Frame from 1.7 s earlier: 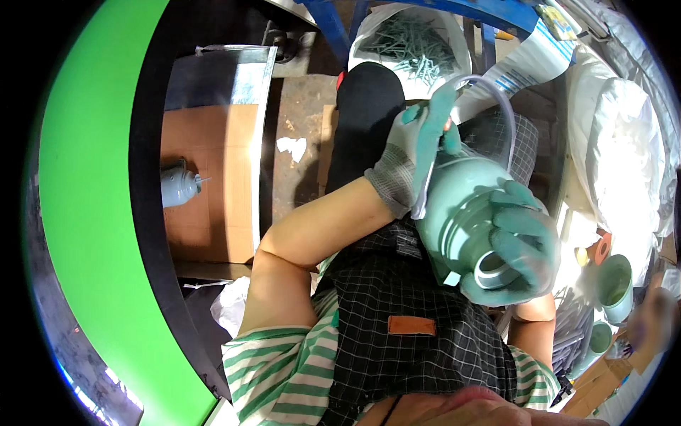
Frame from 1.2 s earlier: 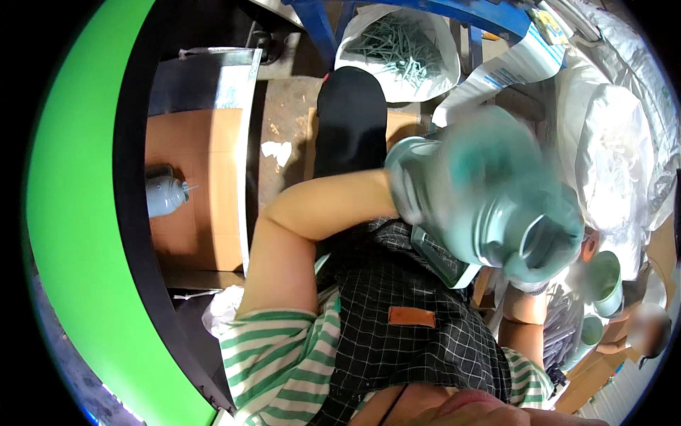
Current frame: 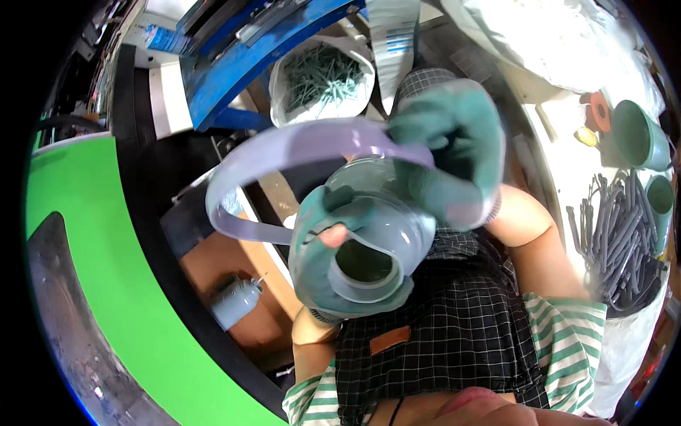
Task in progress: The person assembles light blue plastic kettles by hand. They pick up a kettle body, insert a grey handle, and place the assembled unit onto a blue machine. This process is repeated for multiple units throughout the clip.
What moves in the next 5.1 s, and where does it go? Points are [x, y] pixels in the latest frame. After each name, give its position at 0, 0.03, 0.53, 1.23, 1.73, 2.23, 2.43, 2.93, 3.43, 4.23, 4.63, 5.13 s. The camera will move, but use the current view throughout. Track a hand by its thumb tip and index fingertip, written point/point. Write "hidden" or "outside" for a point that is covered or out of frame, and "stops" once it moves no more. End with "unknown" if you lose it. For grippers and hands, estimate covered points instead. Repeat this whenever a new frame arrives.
light blue plastic kettle body: [375, 226] [377, 216] [592, 24] hidden hidden hidden hidden hidden hidden hidden hidden hidden
grey curved kettle handle: [293, 144] [295, 111] hidden hidden hidden hidden hidden hidden hidden hidden hidden hidden
white sack of green plastic scraps: [321, 81] [321, 81] [321, 81] [321, 81] [305, 91] [306, 89] [312, 97] [326, 104] [312, 101] [317, 99] [310, 111] [313, 106]
left hand: [343, 268]/[299, 248] [327, 270]/[281, 252] [249, 142]/[240, 138] [328, 134]/[332, 138] [302, 115]/[298, 116] [286, 105]/[288, 104] [314, 122]/[315, 121] [361, 146]/[362, 154] [273, 90]/[259, 93] [267, 70]/[253, 70] [244, 107]/[245, 109] [271, 109]/[260, 112]
right hand: [395, 168]/[391, 86] [389, 165]/[383, 78] [632, 90]/[621, 61] [332, 94]/[321, 73] [338, 64]/[341, 55] [325, 36]/[330, 27] [323, 45]/[327, 36] [331, 62]/[335, 59] [330, 58]/[329, 49] [316, 33]/[322, 24] [311, 35]/[319, 25] [317, 60]/[327, 50]

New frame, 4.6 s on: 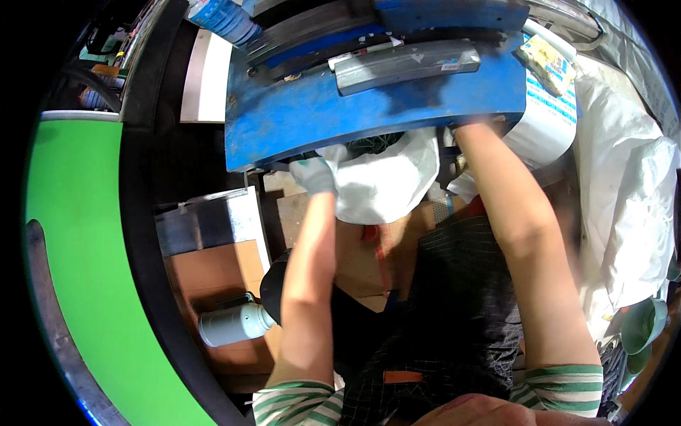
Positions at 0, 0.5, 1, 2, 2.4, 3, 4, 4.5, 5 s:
light blue plastic kettle body: [234, 324] [234, 324] [234, 324] [308, 355] [434, 341] [425, 350] [436, 348] [450, 324] [457, 360]
white sack of green plastic scraps: [383, 173] [386, 174] [377, 144] stops
left hand: [311, 137]/[311, 138] [350, 167]/[333, 159] [261, 298]/[244, 297] [311, 400]/[286, 393] [464, 351]/[458, 347] [438, 374]/[443, 368] [435, 375]/[439, 367] [453, 353]/[439, 363] [454, 383]/[458, 361]
right hand: [425, 88]/[436, 78] [419, 123]/[431, 112] [428, 265]/[406, 237] [411, 360]/[402, 309] [471, 368]/[459, 329] [420, 364]/[438, 338] [427, 381]/[431, 348] [435, 355]/[453, 336] [628, 214]/[629, 206]

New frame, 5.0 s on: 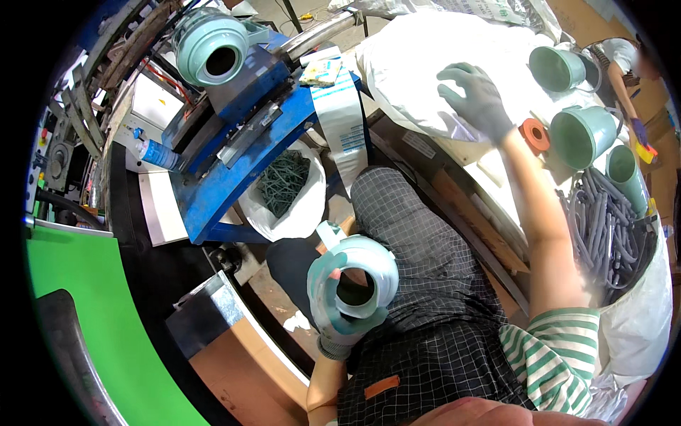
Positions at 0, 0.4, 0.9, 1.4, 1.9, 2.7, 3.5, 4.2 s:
light blue plastic kettle body: [356, 275] [355, 269] [340, 269] [319, 253] [336, 244] [340, 258] [340, 258] [341, 265]
small blue and white sticker: hidden hidden hidden hidden hidden hidden [300, 241] [302, 264]
left hand: [389, 307]/[341, 266] [385, 289]/[335, 264] [359, 293]/[343, 285] [333, 278]/[312, 252] [320, 270]/[316, 261] [331, 153]/[321, 135] [300, 245]/[300, 246] [296, 278]/[292, 274]
right hand: [442, 93]/[444, 89] [417, 120]/[417, 120] [377, 299]/[359, 277] [349, 280]/[330, 268] [359, 289]/[342, 278] [354, 140]/[347, 136] [433, 214]/[414, 222] [442, 313]/[442, 231]

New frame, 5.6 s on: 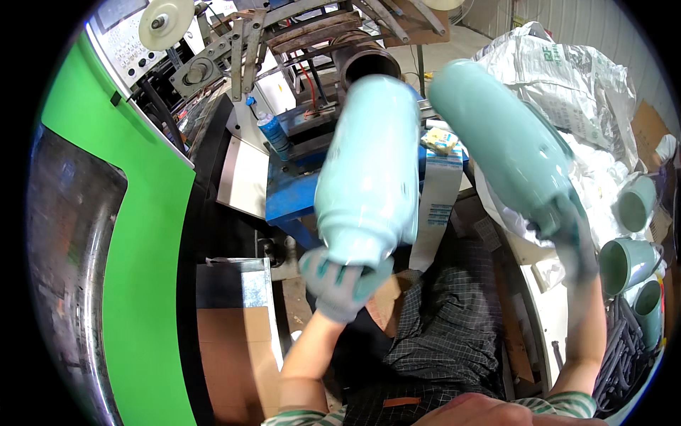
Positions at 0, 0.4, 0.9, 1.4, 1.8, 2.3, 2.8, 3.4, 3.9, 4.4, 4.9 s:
light blue plastic kettle body: [502, 138] [374, 72] [385, 93] stops
light blue plastic kettle body: [368, 170] [411, 322] [405, 327] [427, 326] [428, 321] [398, 333] [423, 339] [394, 339] [397, 355] [402, 355] [401, 347]
grey curved kettle handle: hidden hidden hidden hidden [497, 279] [319, 213] [360, 233] [501, 364] [387, 239] [396, 256] [399, 244]
left hand: [379, 258]/[370, 251] [415, 349]/[403, 342] [395, 355]/[383, 353] [412, 350]/[398, 347] [399, 325]/[372, 278] [333, 277]/[342, 276] [378, 269]/[381, 263] [435, 386]/[424, 365] [326, 310]/[346, 316] [401, 397]/[396, 360] [393, 380]/[386, 337]
right hand: [560, 198]/[548, 179] [392, 75]/[388, 79] [446, 250]/[446, 235] [595, 325]/[599, 327] [533, 314]/[538, 310] [399, 355]/[399, 325] [447, 363]/[457, 324] [444, 378]/[447, 347] [434, 286]/[427, 252] [428, 290]/[414, 261] [443, 295]/[429, 258]

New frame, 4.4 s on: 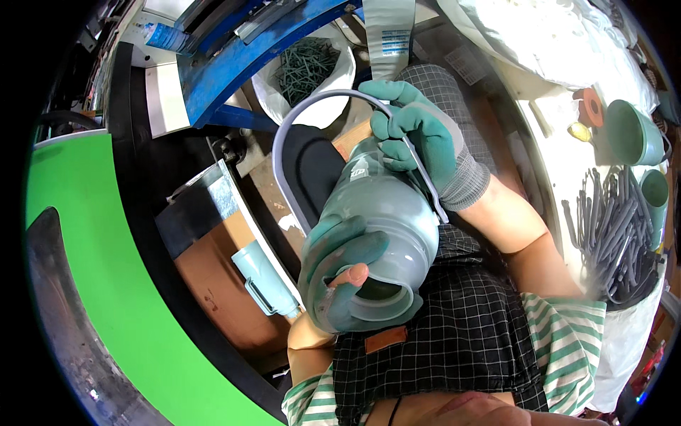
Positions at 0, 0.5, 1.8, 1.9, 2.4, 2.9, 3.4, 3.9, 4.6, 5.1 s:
light blue plastic kettle body: [378, 234] [374, 222] [381, 176] [382, 173] [374, 177] [469, 60] hidden hidden [629, 106] [629, 106]
grey curved kettle handle: [335, 93] [323, 70] [420, 28] [426, 28] outside hidden hidden hidden hidden hidden
light blue plastic kettle body: [265, 279] [265, 279] [265, 279] [265, 279] [265, 279] [265, 279] [265, 279] [261, 271] [351, 146] [368, 146]
small blue and white sticker: hidden hidden [344, 277] [345, 270] [342, 281] [433, 31] hidden hidden hidden hidden
left hand: [396, 289]/[370, 248] [378, 270]/[348, 213] [364, 236]/[353, 195] [365, 234]/[355, 194] [367, 221]/[363, 181] [324, 183]/[319, 143] [283, 185]/[277, 174] [267, 294]/[261, 305] [316, 175]/[309, 142] [388, 168]/[379, 144]
right hand: [395, 127]/[365, 94] [416, 130]/[379, 79] [478, 68]/[467, 61] [479, 68]/[466, 59] [461, 97]/[457, 41] unknown

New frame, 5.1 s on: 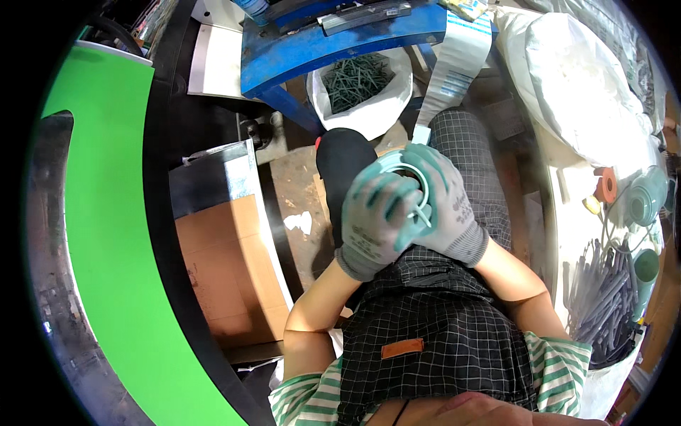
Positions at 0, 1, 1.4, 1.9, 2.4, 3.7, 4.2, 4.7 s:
light blue plastic kettle body: [404, 190] [411, 184] [409, 199] [397, 214] [373, 106] [441, 182] [415, 183] [421, 176]
left hand: [417, 214]/[415, 190] [417, 234]/[420, 208] [415, 257]/[417, 235] [402, 269]/[408, 258] [406, 166]/[329, 105] [440, 213]/[420, 160] [414, 216]/[403, 193] [393, 191]/[398, 166]
right hand: [394, 225]/[412, 157] [399, 211]/[404, 172] [403, 242]/[401, 192] [399, 255]/[388, 206] [383, 154]/[374, 97] [495, 134]/[492, 112] [430, 225]/[428, 194] [430, 215]/[422, 202]

